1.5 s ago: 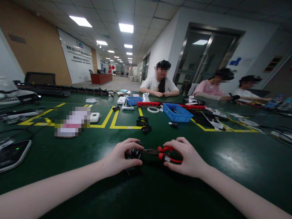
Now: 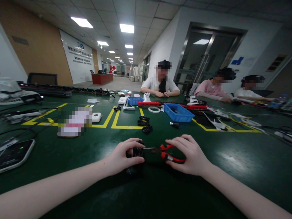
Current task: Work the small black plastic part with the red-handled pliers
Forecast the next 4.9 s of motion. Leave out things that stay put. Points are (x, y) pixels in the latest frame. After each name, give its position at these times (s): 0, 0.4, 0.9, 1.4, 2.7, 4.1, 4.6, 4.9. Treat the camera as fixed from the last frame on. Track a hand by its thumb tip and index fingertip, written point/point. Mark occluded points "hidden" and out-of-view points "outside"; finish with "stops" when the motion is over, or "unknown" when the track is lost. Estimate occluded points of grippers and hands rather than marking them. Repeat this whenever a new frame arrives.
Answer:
right hand: (168, 159)/(166, 142) (168, 158)/(165, 142) (168, 161)/(165, 146) (167, 161)/(164, 149) (165, 160)/(162, 144) stops

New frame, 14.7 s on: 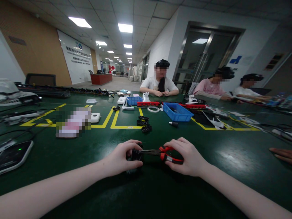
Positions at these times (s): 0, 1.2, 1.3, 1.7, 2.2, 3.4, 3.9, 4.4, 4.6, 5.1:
left hand: (142, 163)/(143, 153) (142, 164)/(144, 153) (140, 163)/(144, 152) (136, 165)/(145, 150) (139, 169)/(147, 145) (138, 158)/(140, 156) stops

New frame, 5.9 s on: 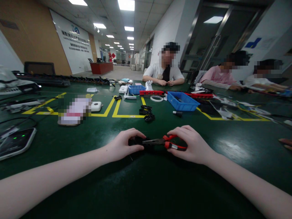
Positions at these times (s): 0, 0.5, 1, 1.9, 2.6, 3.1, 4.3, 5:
left hand: (143, 146)/(146, 139) (143, 148)/(146, 138) (143, 147)/(148, 139) (144, 150)/(148, 140) (145, 150)/(148, 140) (145, 150)/(148, 142) (145, 150)/(149, 143) (145, 152)/(150, 146)

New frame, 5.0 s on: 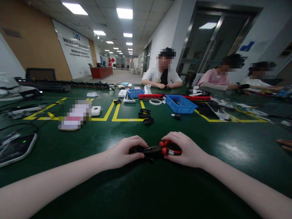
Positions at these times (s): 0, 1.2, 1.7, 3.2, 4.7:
left hand: (144, 156)/(149, 149) (143, 155)/(146, 148) (144, 155)/(143, 144) (144, 158)/(143, 141) (146, 160)/(146, 138)
right hand: (166, 156)/(162, 143) (165, 154)/(164, 142) (167, 149)/(166, 139) stops

